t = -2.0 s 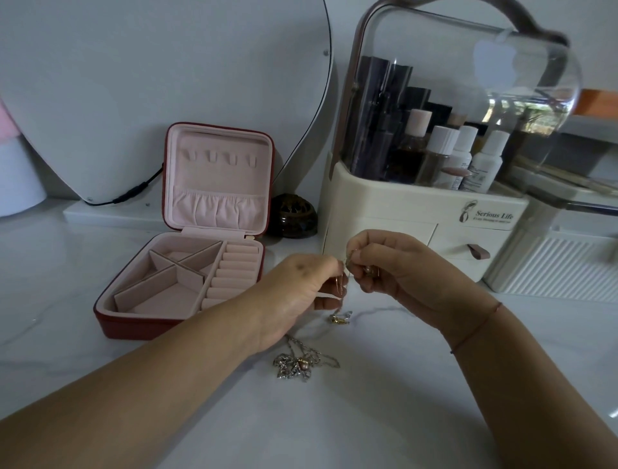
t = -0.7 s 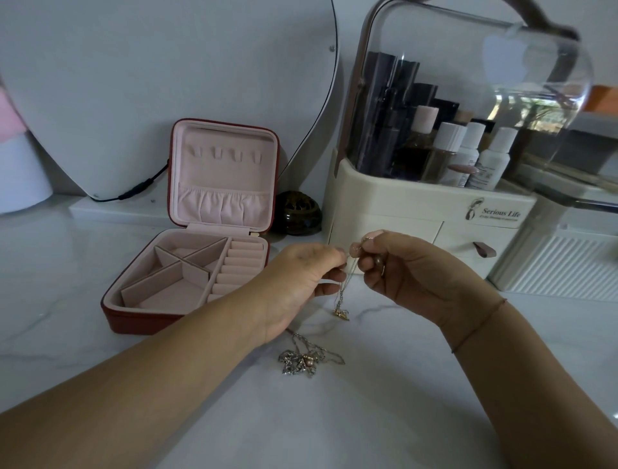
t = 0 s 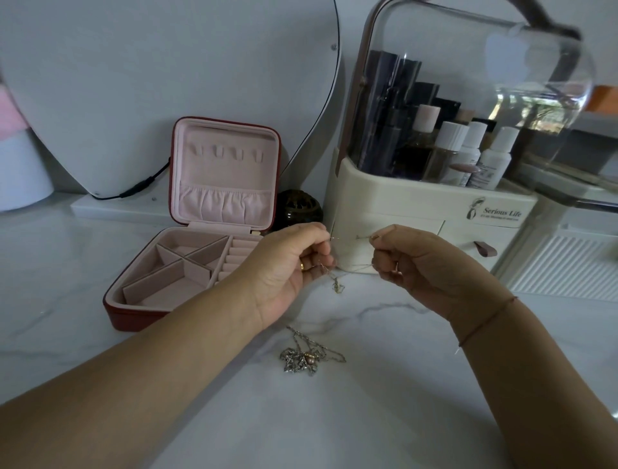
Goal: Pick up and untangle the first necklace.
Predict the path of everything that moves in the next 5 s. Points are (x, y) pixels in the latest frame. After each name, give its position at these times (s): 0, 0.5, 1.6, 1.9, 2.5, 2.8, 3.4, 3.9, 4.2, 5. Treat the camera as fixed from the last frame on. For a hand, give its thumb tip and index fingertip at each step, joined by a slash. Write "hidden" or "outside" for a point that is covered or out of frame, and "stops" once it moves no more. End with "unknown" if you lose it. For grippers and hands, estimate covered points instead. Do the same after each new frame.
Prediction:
thin necklace with gold charms: (343, 266) (353, 254) (365, 245) (359, 239) (373, 254) (379, 253) (376, 259) (361, 276) (353, 279) (348, 279)
left hand: (332, 234)/(330, 237) (327, 229)/(326, 222) (361, 265)/(367, 263) (351, 250)/(358, 250) (345, 245)/(350, 252) (307, 214)/(323, 236) (325, 230)/(335, 252) (362, 240)/(368, 238) (366, 250)/(362, 245) (339, 237)/(350, 245)
right hand: (370, 241)/(380, 247) (376, 236)/(381, 238) (391, 201)/(396, 215) (374, 216)/(377, 222) (423, 190)/(415, 198) (407, 210)/(401, 224) (401, 210)/(386, 205) (375, 231)/(355, 230) (364, 241)/(344, 239) (365, 238)/(354, 244)

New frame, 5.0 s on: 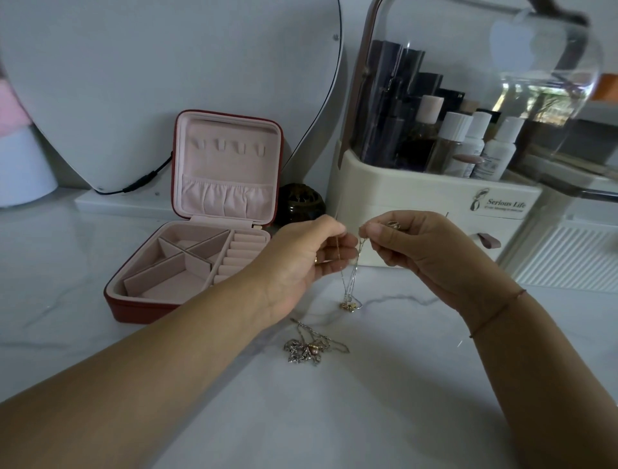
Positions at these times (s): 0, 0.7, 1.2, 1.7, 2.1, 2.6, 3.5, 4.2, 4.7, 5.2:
thin necklace with gold charms: (351, 271) (350, 271) (354, 224) (361, 237) (367, 264) (352, 275) (352, 270) (352, 246) (384, 248) (379, 258)
left hand: (342, 229)/(353, 237) (359, 238)/(357, 240) (323, 221)/(321, 228) (318, 212)/(322, 220) (350, 250)/(345, 257) (367, 245)/(369, 250) (359, 247)/(362, 250) (313, 211)/(316, 216) (304, 202)/(294, 207) (352, 241)/(355, 238)
right hand: (369, 230)/(357, 236) (364, 231)/(355, 234) (410, 194)/(405, 200) (402, 206)/(396, 212) (386, 206)/(364, 216) (368, 216)/(342, 228) (360, 241)/(358, 234) (396, 206)/(394, 206) (404, 211)/(401, 211) (375, 216)/(382, 209)

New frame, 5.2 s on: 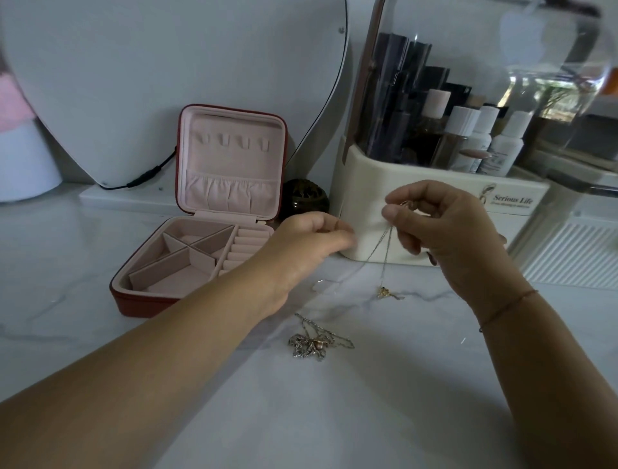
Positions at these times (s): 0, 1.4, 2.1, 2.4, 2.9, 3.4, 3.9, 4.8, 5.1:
thin necklace with gold charms: (384, 253) (356, 268) (348, 269) (355, 270) (351, 265) (351, 267) (355, 251) (366, 219) (385, 233)
left hand: (357, 236)/(360, 234) (365, 231)/(368, 232) (366, 237)/(369, 237) (366, 234)/(369, 239) (359, 227)/(360, 230) (358, 239)/(354, 238) (313, 195)/(316, 200) (311, 195)/(314, 199) (329, 213)/(331, 217)
right hand: (380, 211)/(387, 205) (370, 224)/(362, 220) (371, 230)/(363, 222) (374, 228)/(365, 221) (373, 216)/(365, 215) (369, 214)/(363, 220) (403, 194)/(397, 207) (442, 177)/(441, 190) (435, 175)/(430, 183)

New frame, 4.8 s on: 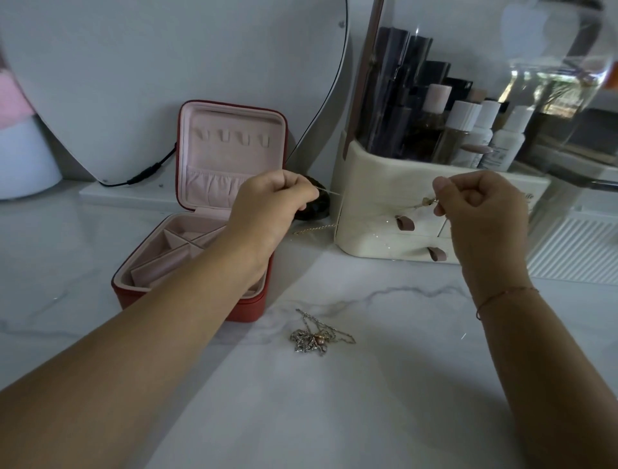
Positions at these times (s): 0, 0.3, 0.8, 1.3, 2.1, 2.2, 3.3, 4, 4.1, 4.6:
thin necklace with gold charms: (367, 215) (386, 228) (386, 264) (355, 269) (352, 273) (349, 270) (355, 269) (344, 271) stops
left hand: (312, 190)/(315, 195) (330, 208)/(332, 212) (384, 238)/(387, 231) (362, 217)/(374, 222) (365, 232)/(377, 236) (361, 231)/(370, 231) (354, 223)/(361, 232) (349, 226)/(354, 230) (350, 228)/(354, 228) (358, 223)/(359, 226)
right hand: (443, 172)/(442, 185) (436, 170)/(431, 178) (387, 188)/(385, 195) (370, 213)/(371, 213) (367, 214)/(363, 225) (370, 209)/(364, 224) (368, 227)/(345, 217) (367, 232)/(345, 224) (371, 237)/(341, 226) (356, 231)/(355, 236)

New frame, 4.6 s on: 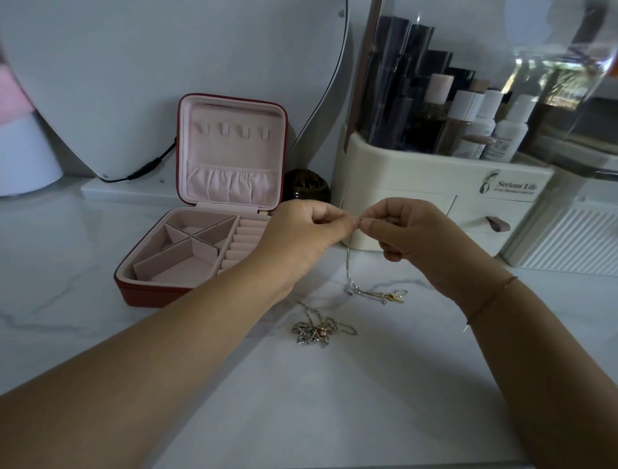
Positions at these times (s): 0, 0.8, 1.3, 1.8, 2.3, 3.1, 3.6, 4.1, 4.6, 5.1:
thin necklace with gold charms: (350, 265) (344, 214) (342, 239) (376, 214) (401, 222) (358, 250) (353, 251) (348, 253) (349, 255) (362, 250)
left hand: (359, 215)/(360, 218) (342, 191)/(334, 210) (345, 187)/(346, 201) (295, 155)/(287, 193) (333, 191)/(330, 209) (368, 216)/(368, 201) (358, 210)/(363, 211) (354, 215)/(357, 218) (350, 209)/(356, 226) (362, 215)/(368, 221)
right hand: (358, 224)/(357, 228) (404, 187)/(398, 194) (380, 202)/(401, 215) (428, 175)/(443, 182) (447, 163)/(445, 171) (370, 203)/(372, 211) (372, 208)/(365, 214) (360, 219)/(348, 219) (361, 226)/(357, 233) (368, 205)/(355, 213)

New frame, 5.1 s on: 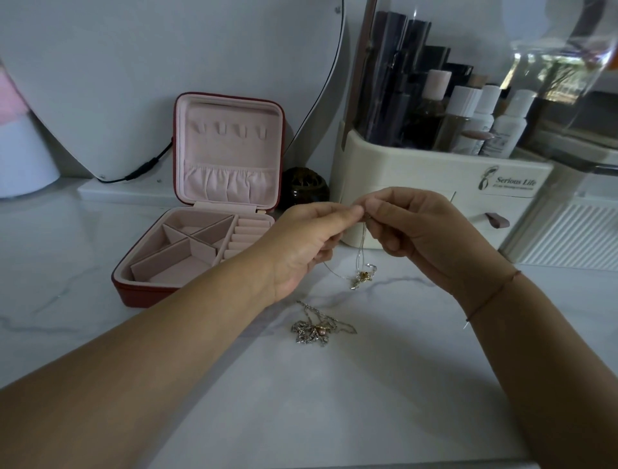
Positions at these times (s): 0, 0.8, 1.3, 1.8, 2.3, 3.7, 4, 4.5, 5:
thin necklace with gold charms: (361, 248) (347, 252) (349, 251) (371, 241) (364, 245) (365, 224) (371, 219) (369, 244) (365, 236)
left hand: (361, 213)/(367, 218) (356, 212)/(356, 206) (360, 211)/(364, 213) (353, 211)/(360, 207) (366, 216)/(369, 216) (323, 193)/(331, 201) (321, 181)/(321, 190) (372, 237)/(327, 221) (342, 199)/(310, 198)
right hand: (366, 202)/(353, 211) (361, 214)/(350, 213) (363, 216)/(362, 218) (375, 200)/(371, 199) (368, 195)/(358, 210) (385, 195)/(382, 196) (394, 185)/(387, 184) (369, 202)/(367, 200) (366, 211)/(366, 207)

